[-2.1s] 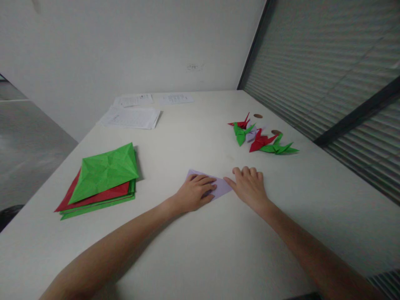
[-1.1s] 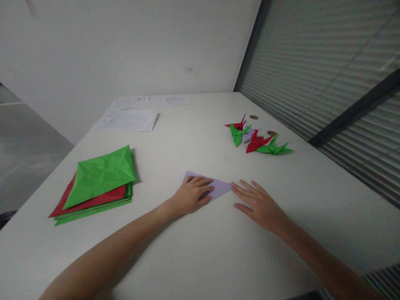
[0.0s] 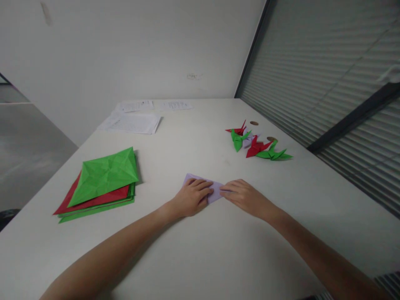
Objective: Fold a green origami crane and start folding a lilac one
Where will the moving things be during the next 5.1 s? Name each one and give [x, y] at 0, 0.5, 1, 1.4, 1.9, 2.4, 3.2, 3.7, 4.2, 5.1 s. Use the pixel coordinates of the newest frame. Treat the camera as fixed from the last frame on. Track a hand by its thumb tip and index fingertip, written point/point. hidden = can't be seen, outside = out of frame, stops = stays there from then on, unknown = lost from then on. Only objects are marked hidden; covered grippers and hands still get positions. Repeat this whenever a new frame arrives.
lilac origami paper: [202, 188] [196, 180] [207, 174] [213, 188] [216, 198] [217, 198] [208, 189] [203, 180] [201, 179] [207, 183]
left hand: [209, 200]/[215, 192] [204, 193]/[207, 190] [204, 169]/[205, 174] [211, 180]/[210, 188] [211, 191]/[196, 199] [211, 195]/[200, 202] [204, 204]/[205, 193] [199, 193]/[199, 192] [197, 194]/[202, 190] [204, 206]/[210, 200]
right hand: [227, 197]/[218, 195] [220, 188]/[215, 191] [217, 176]/[217, 163] [218, 176]/[218, 178] [216, 181]/[216, 183] [215, 181]/[216, 183] [211, 188]/[207, 183] [213, 194]/[205, 193] [218, 185]/[215, 186] [219, 179]/[216, 182]

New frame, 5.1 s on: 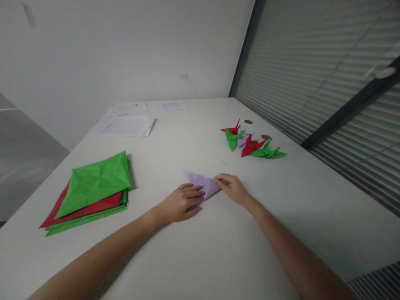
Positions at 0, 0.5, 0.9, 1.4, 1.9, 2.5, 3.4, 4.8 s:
left hand: [200, 209]/[206, 203] [202, 218]/[208, 208] [201, 213]/[207, 199] [198, 201]/[204, 185] [199, 203]/[204, 193] [196, 199]/[202, 190] [198, 201]/[199, 193] [198, 201]/[203, 188]
right hand: [214, 181]/[212, 183] [216, 180]/[215, 184] [214, 185]/[214, 189] [209, 187]/[209, 191] [208, 183]/[208, 187] [208, 181]/[208, 185] [204, 180]/[206, 182] [204, 181]/[206, 181]

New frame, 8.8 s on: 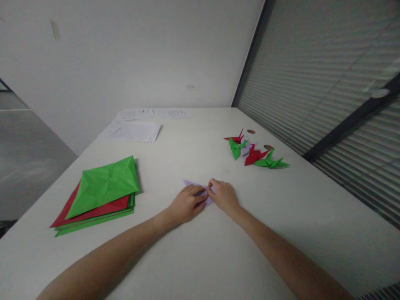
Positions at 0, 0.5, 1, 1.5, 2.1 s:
right hand: [209, 187]/[210, 187] [209, 187]/[210, 186] [213, 189]/[210, 189] [208, 218]/[206, 201] [221, 205]/[221, 197]

